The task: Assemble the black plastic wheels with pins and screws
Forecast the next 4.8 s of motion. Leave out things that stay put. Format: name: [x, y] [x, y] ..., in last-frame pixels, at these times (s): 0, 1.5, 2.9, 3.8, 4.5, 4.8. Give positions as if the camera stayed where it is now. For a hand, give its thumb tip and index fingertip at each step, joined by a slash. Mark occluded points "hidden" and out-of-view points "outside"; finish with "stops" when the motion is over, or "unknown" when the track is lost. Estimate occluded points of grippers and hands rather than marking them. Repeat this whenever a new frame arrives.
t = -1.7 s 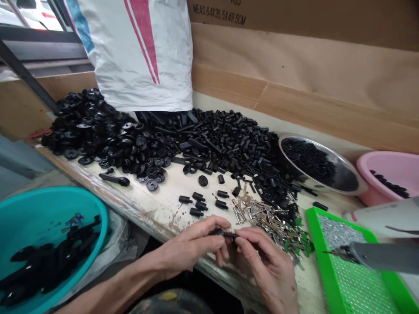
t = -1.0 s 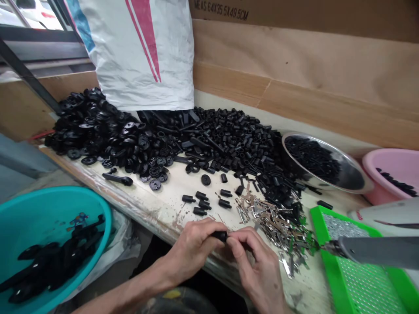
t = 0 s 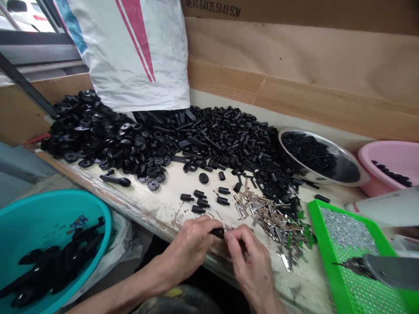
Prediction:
black plastic wheel disc: [218, 232] [236, 236] [241, 229] [237, 220] [212, 221] [208, 223]
black plastic cylinder peg: hidden [213, 220] [218, 221] [210, 220] [202, 228] [201, 237]
flat silver metal strip: hidden [227, 235] [232, 233] [229, 224] hidden hidden
left hand: [211, 235]/[228, 232] [221, 224]/[218, 219] [221, 229]/[224, 219] [216, 227]/[219, 218] [209, 232]/[211, 225] [203, 230]/[211, 235]
right hand: [230, 233]/[229, 246] [240, 244]/[239, 228] [248, 229]/[246, 228] [243, 219]/[243, 218] [219, 219]/[219, 223] [213, 219]/[214, 220]

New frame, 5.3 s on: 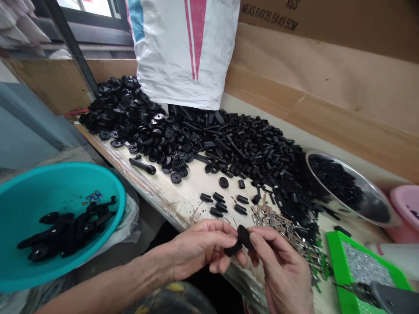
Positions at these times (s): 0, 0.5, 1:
black plastic wheel disc: [244, 236] [246, 241] [252, 243]
left hand: [236, 241]/[241, 241] [242, 247]/[247, 252] [245, 245]/[250, 253]
right hand: [250, 234]/[249, 234] [254, 237]/[251, 237] [259, 241]/[253, 233]

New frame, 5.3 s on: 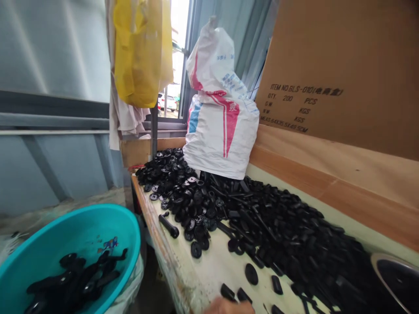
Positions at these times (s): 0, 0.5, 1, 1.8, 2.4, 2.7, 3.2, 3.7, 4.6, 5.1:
left hand: outside/[269, 304] [233, 194]/[233, 187] outside outside outside outside outside unknown

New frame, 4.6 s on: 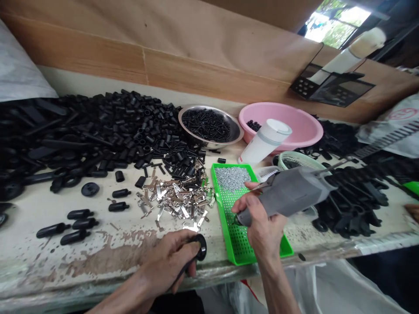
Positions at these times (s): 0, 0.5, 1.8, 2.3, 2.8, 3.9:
grey electric screwdriver: [285, 194] [282, 193] [271, 200] [287, 193] [281, 193] [305, 204]
right hand: [246, 196]/[250, 185] [246, 194]/[248, 185] [230, 207]/[227, 193] [247, 194]/[248, 183] [243, 195]/[245, 184] [262, 198]/[260, 190]

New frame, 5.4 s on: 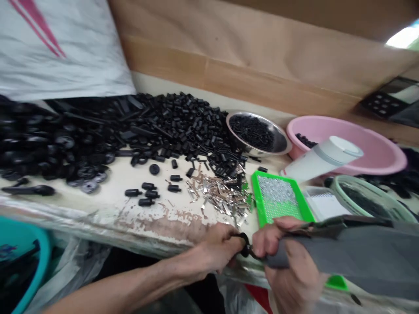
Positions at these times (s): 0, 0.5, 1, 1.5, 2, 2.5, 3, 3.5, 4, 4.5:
black plastic wheel disc: [244, 244] outside hidden hidden hidden hidden hidden hidden hidden hidden
grey electric screwdriver: [347, 255] [255, 223] [206, 207] stops
black plastic wheel disc: [90, 187] [90, 187] [86, 190] [136, 214] [159, 222] [160, 223] [167, 223] [170, 222] [164, 230] [161, 225]
flat silver metal strip: hidden hidden hidden hidden [174, 226] [167, 225] [171, 224] [170, 227] [169, 230] [152, 226]
left hand: [246, 244]/[250, 256] outside [91, 191]/[94, 186] [128, 214]/[138, 201] [153, 223]/[163, 210] [158, 225]/[167, 215] [162, 226]/[169, 216] [163, 217]/[171, 213] [164, 221]/[171, 229] [125, 195]/[133, 191]

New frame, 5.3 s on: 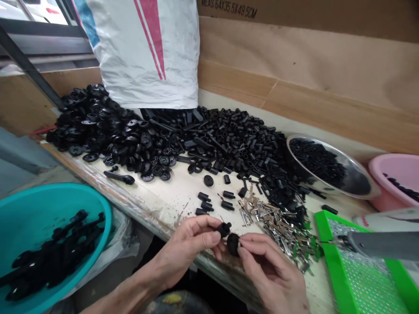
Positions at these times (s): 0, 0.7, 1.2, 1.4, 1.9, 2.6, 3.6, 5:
black plastic wheel disc: [234, 244] [250, 234] [237, 230] [230, 228] [226, 232] [228, 242] [237, 249] [248, 272]
black plastic cylinder peg: [223, 229] [227, 237] [221, 237] [219, 235] [216, 246] [216, 258] [228, 253] [233, 278]
flat silver metal strip: [225, 242] [240, 236] [229, 235] hidden hidden hidden hidden hidden
left hand: [222, 235]/[225, 229] [227, 242]/[229, 236] [226, 246]/[220, 233] [226, 244]/[216, 232] [216, 233]/[223, 243] [220, 253]/[228, 250] [232, 255]/[237, 251] [234, 266]/[236, 262]
right hand: [243, 249]/[240, 250] [260, 237]/[261, 239] [250, 233]/[247, 234] [242, 231]/[240, 233] [235, 231]/[234, 234] [236, 241]/[234, 244] [241, 257]/[236, 234] [254, 282]/[244, 259]

